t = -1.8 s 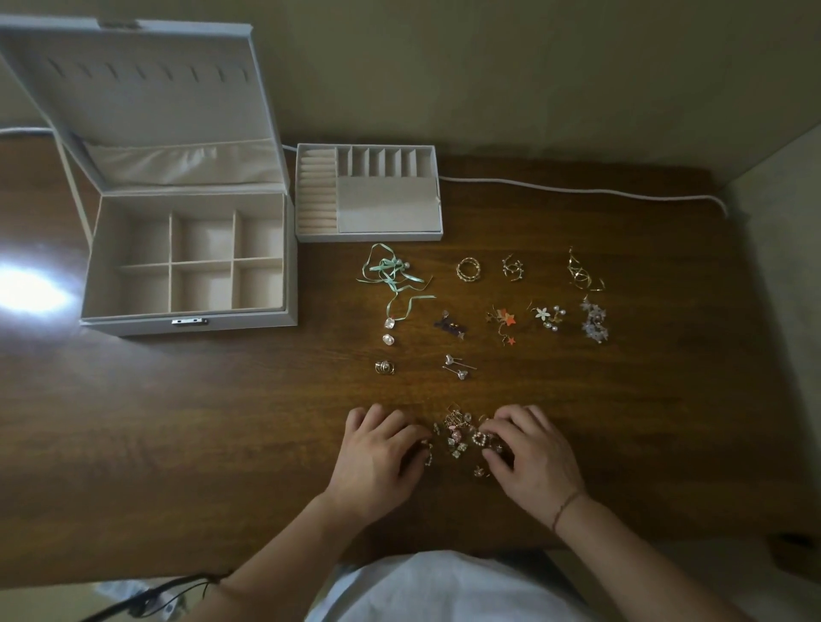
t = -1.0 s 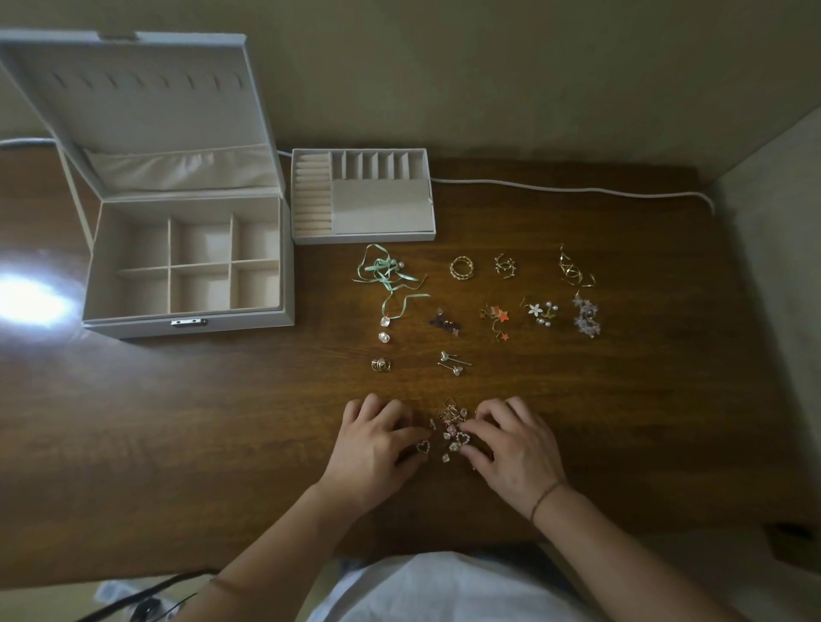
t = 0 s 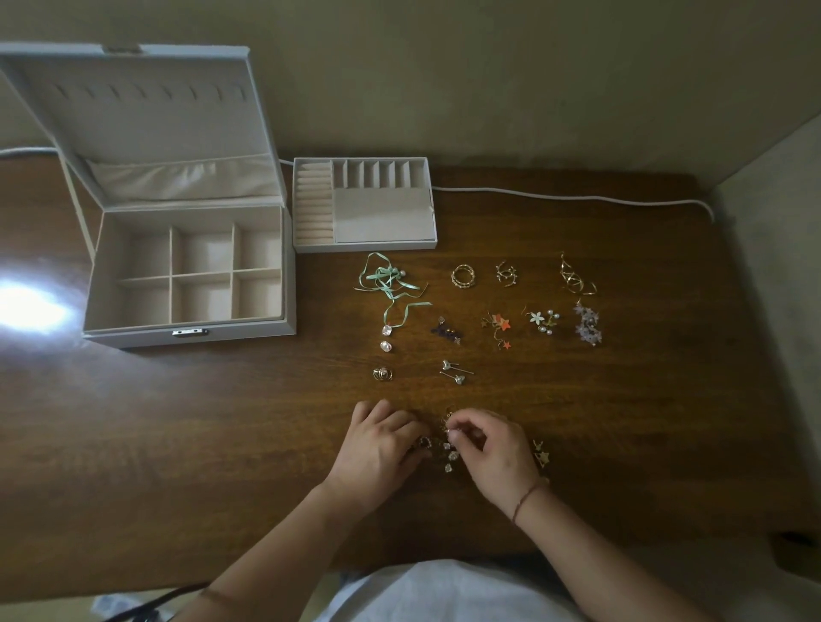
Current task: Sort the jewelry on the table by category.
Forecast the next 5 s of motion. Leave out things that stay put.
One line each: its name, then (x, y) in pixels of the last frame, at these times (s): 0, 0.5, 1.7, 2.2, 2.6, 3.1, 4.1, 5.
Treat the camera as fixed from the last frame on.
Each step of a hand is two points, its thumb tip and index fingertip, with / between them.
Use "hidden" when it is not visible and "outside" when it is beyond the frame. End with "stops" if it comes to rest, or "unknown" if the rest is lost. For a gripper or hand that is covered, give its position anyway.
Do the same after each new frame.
heart-shaped earring: (425, 442) hidden (498, 383) stops
gold triangle earring: hidden hidden hidden hidden (551, 469) (590, 456) (605, 461) hidden
left hand: (430, 450)/(425, 434) (442, 441)/(440, 410) (451, 442)/(460, 418) (416, 409)/(437, 401) (395, 430)/(409, 419) (525, 479)/(517, 454) (559, 444)/(568, 436) (514, 381)/(518, 358)
right hand: (451, 430)/(442, 425) (436, 431)/(432, 425) (542, 458)/(543, 439) (554, 456)/(552, 454) (536, 479)/(540, 461) (581, 442)/(568, 442) (566, 432)/(556, 441) (555, 371)/(534, 360)

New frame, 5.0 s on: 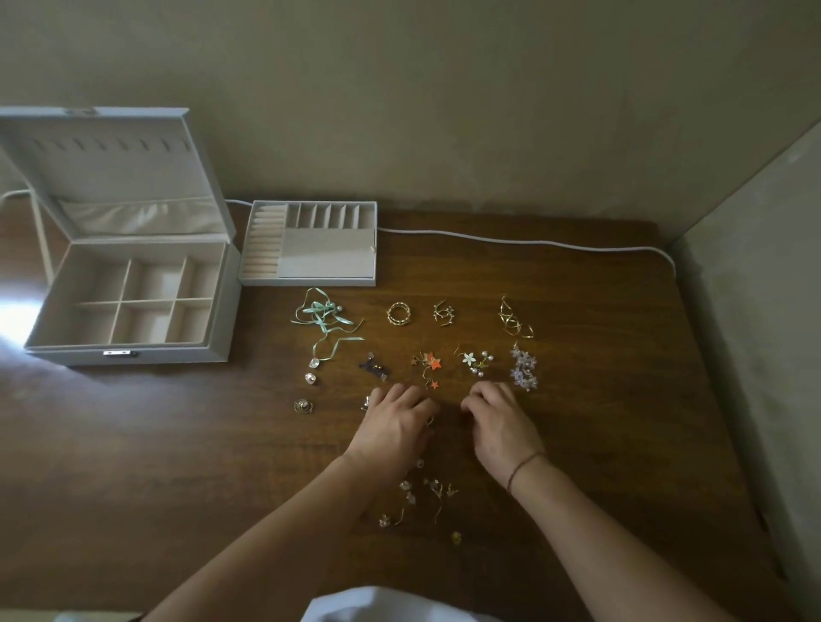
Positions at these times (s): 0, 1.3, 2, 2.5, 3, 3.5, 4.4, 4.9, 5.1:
white flower earring: hidden hidden (398, 485) (316, 503) (269, 458) (261, 460) (319, 459) (341, 455) (371, 463)
left hand: (433, 422)/(442, 399) (303, 551)/(308, 484) (304, 483)/(306, 483) (314, 500)/(320, 515) (267, 454)/(262, 455) (258, 455)/(268, 453) (316, 464)/(321, 456) (335, 458)/(342, 453) (366, 463)/(376, 457)
right hand: (477, 415)/(458, 402) (389, 476)/(395, 460) (391, 484)/(378, 466) (321, 511)/(293, 443) (369, 489)/(371, 461) (344, 506)/(352, 486) (358, 466)/(349, 473) (357, 469)/(350, 468) (380, 455)/(361, 455)

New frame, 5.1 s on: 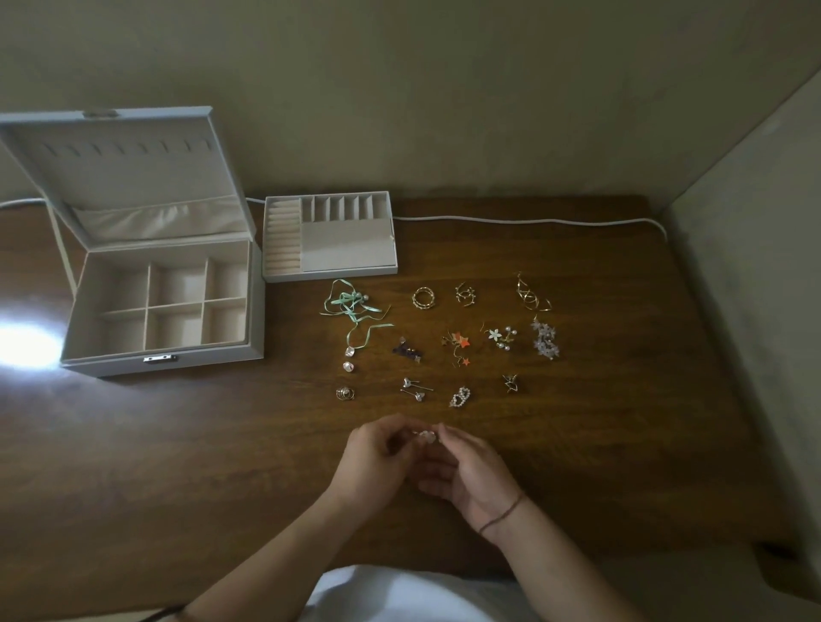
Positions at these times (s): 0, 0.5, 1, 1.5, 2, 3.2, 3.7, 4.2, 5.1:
white flower earring: (427, 437) (459, 438) (488, 438) (476, 438) hidden (558, 374) stops
left hand: (422, 438)/(432, 431) (424, 435)/(428, 432) (410, 484)/(413, 470) (428, 446)/(431, 449) (490, 432)/(494, 427) (413, 437)/(425, 425) (372, 470)/(383, 449) (369, 471)/(383, 459) (323, 466)/(334, 461)
right hand: (433, 429)/(414, 431) (495, 436)/(487, 431) (483, 447)/(475, 433) (470, 443)/(461, 431) (503, 417)/(485, 427) (545, 405)/(543, 392) (477, 457)/(480, 444) (476, 466)/(473, 462) (433, 467)/(433, 456)

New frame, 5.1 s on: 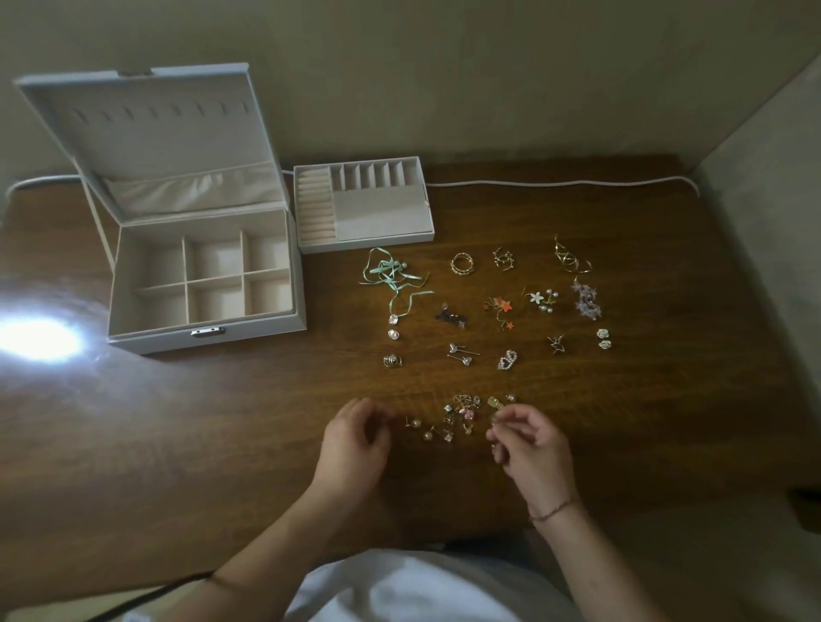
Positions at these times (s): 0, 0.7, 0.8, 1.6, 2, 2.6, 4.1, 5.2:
crystal drop earring: (497, 449) (497, 449) (497, 449) hidden hidden hidden (397, 394) (398, 391)
crystal drop earring: hidden hidden hidden hidden (610, 423) (465, 388) (374, 400) (374, 400)
left hand: (380, 431)/(393, 424) (449, 440)/(457, 405) (455, 446)/(468, 412) (499, 431)/(514, 385) (491, 474)/(506, 433) (432, 434)/(421, 378) (318, 442)/(321, 410) (347, 493)/(329, 471)
right hand: (492, 426)/(493, 415) (560, 410)/(569, 398) (559, 411)/(572, 399) (513, 428)/(512, 433) (605, 433)/(606, 429) (471, 402)/(468, 397) (406, 400)/(397, 388) (375, 456)/(368, 455)

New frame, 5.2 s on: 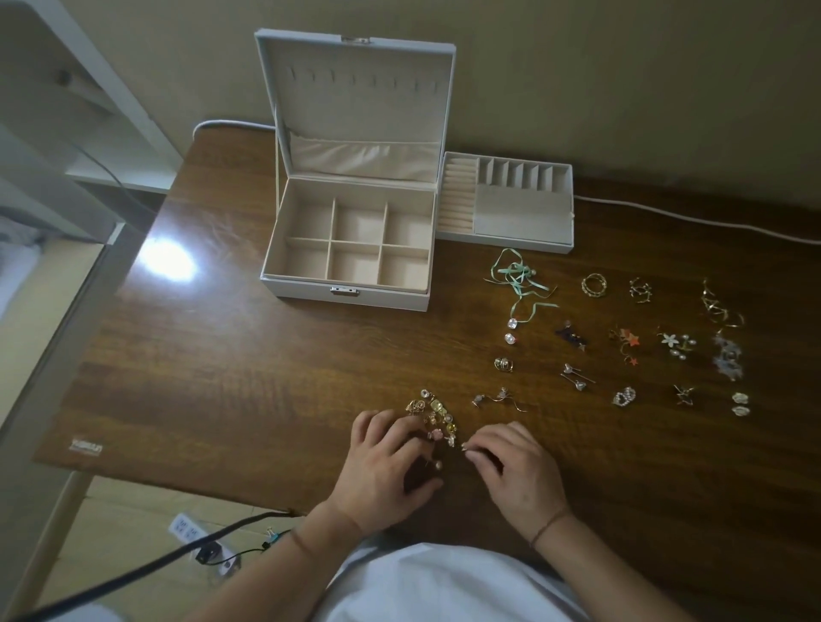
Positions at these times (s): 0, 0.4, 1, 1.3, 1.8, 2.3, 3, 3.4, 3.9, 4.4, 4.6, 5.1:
yellow flower stud earring: hidden hidden hidden (461, 434) (461, 434) (461, 434) (460, 435) hidden hidden hidden (562, 406) (562, 406)
left hand: (438, 480)/(425, 453) (444, 468)/(443, 455) (389, 418)/(391, 408) (405, 428)/(407, 408) (453, 459)/(442, 438) (468, 457)/(458, 453) (380, 401)/(382, 396) (376, 405)/(378, 393) (395, 418)/(395, 403) (391, 412)/(392, 399) (389, 413)/(393, 399) (387, 414)/(388, 389)
right hand: (472, 453)/(466, 450) (486, 460)/(481, 453) (436, 421)/(451, 417) (480, 407)/(468, 404) (479, 451)/(474, 441) (499, 449)/(501, 431) (463, 447)/(461, 426) (461, 434)/(452, 419) (602, 424)/(599, 412) (564, 404)/(557, 393) (508, 432)/(503, 428) (435, 461)/(440, 463)

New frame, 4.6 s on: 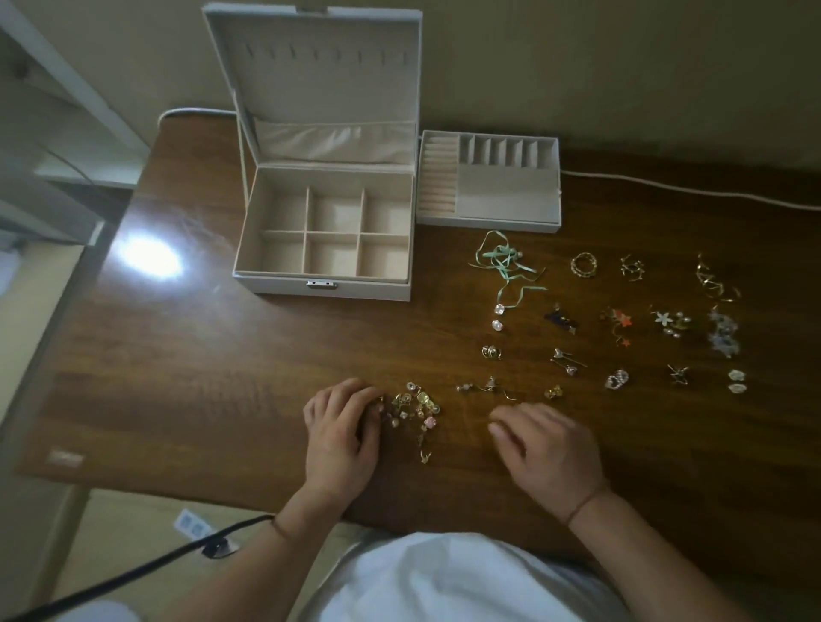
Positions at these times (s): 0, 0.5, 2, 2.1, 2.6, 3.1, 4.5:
small gold earring: (425, 457) hidden hidden hidden hidden (408, 379) (618, 408)
left hand: (373, 409)/(378, 393) (371, 410)/(372, 384) (393, 419)/(389, 400) (385, 417)/(384, 398) (400, 419)/(388, 402) stops
right hand: (495, 423)/(491, 419) (423, 455)/(429, 457) (450, 419)/(446, 408) (442, 414)/(437, 403) (407, 393)/(403, 384) (417, 393)/(413, 384) (618, 403)/(619, 398)

